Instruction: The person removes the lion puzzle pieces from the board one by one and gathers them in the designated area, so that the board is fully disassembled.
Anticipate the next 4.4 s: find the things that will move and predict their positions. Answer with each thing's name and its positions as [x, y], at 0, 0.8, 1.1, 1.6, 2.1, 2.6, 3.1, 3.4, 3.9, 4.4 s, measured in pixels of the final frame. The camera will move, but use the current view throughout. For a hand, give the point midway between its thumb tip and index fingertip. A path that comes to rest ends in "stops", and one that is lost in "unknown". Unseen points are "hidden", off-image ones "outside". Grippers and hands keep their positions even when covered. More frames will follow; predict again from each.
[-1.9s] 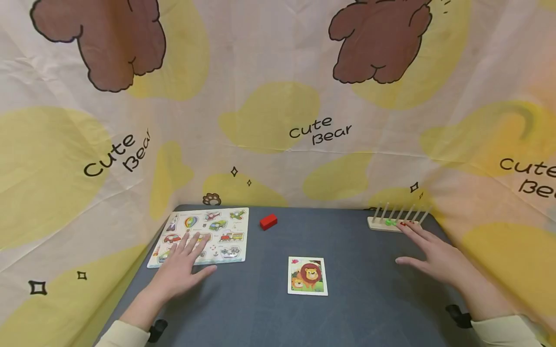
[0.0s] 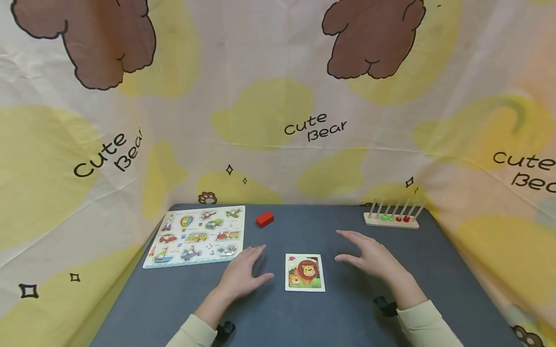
left hand: [265, 261] [285, 262] stops
right hand: [334, 246] [305, 251] [298, 252] [294, 255] [291, 257] stops

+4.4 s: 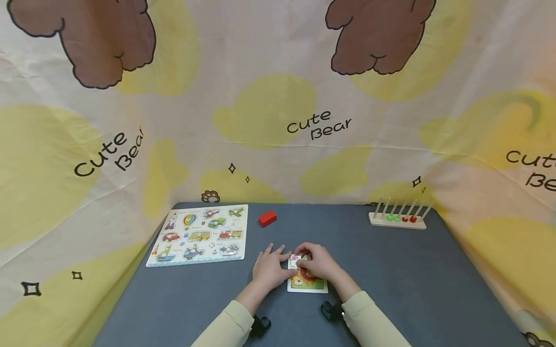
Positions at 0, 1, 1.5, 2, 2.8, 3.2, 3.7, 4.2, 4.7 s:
white jigsaw piece with pink patch: [295, 258] [305, 247] [314, 244] [325, 239] [342, 235] [348, 238] [349, 242] stops
right hand: [292, 259] [301, 244] [310, 240] [323, 235] [340, 231] [345, 232] [346, 237] stops

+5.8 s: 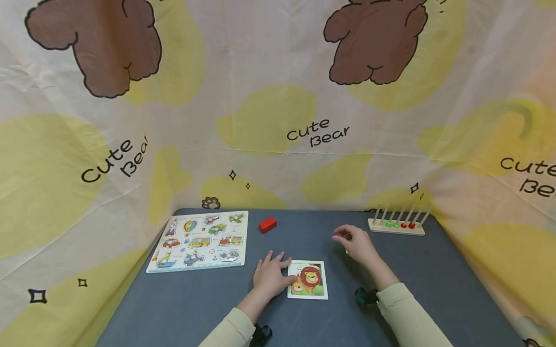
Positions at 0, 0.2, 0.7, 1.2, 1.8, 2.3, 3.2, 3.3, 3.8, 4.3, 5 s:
jigsaw piece with lion's mane top: [307, 268] [307, 268] [307, 268] [307, 268] [307, 268] [307, 268] [304, 265] [305, 265] [304, 264] [305, 258] [312, 249]
right hand: [331, 235] [328, 236] [320, 243] [312, 247] [302, 255] [298, 265] [296, 270] [296, 270] [296, 268] [298, 259] [309, 245]

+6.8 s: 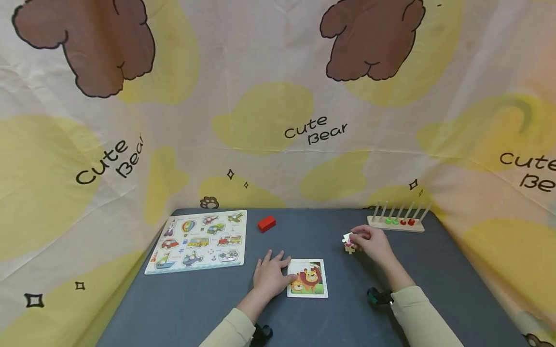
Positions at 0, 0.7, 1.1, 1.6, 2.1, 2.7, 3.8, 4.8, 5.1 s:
jigsaw piece with lion's mane top: [348, 238] [360, 240] [363, 244] [364, 246] stops
right hand: [348, 235] [359, 236] [362, 240] [365, 243] [367, 246] [360, 237] [336, 239] [316, 245] [310, 252]

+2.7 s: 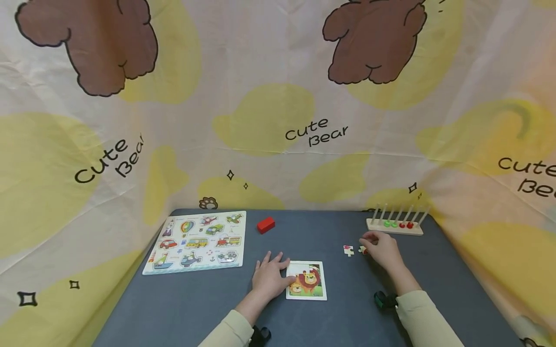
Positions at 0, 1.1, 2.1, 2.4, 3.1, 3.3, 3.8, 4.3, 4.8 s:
right hand: [359, 240] [335, 241] [316, 247] [310, 254] [308, 272] [307, 273] [308, 274] [308, 269] [306, 263]

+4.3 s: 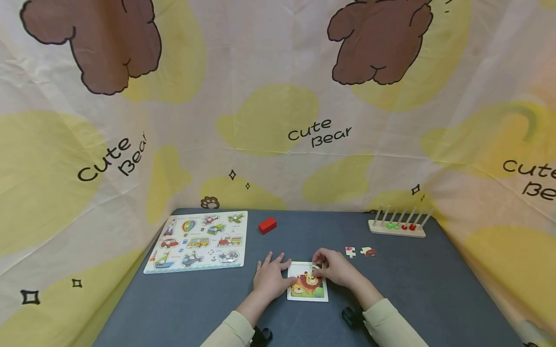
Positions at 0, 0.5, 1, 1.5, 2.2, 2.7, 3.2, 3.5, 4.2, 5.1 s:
jigsaw corner piece with mane edge and leaves: [317, 266] [318, 266] [321, 256] [329, 254] [345, 249] [359, 243] [373, 243] [379, 246] [384, 252] [383, 253]
right hand: [310, 270] [308, 264] [314, 255] [324, 248] [342, 244] [356, 240] [369, 238] [376, 240] [380, 247] [378, 239]

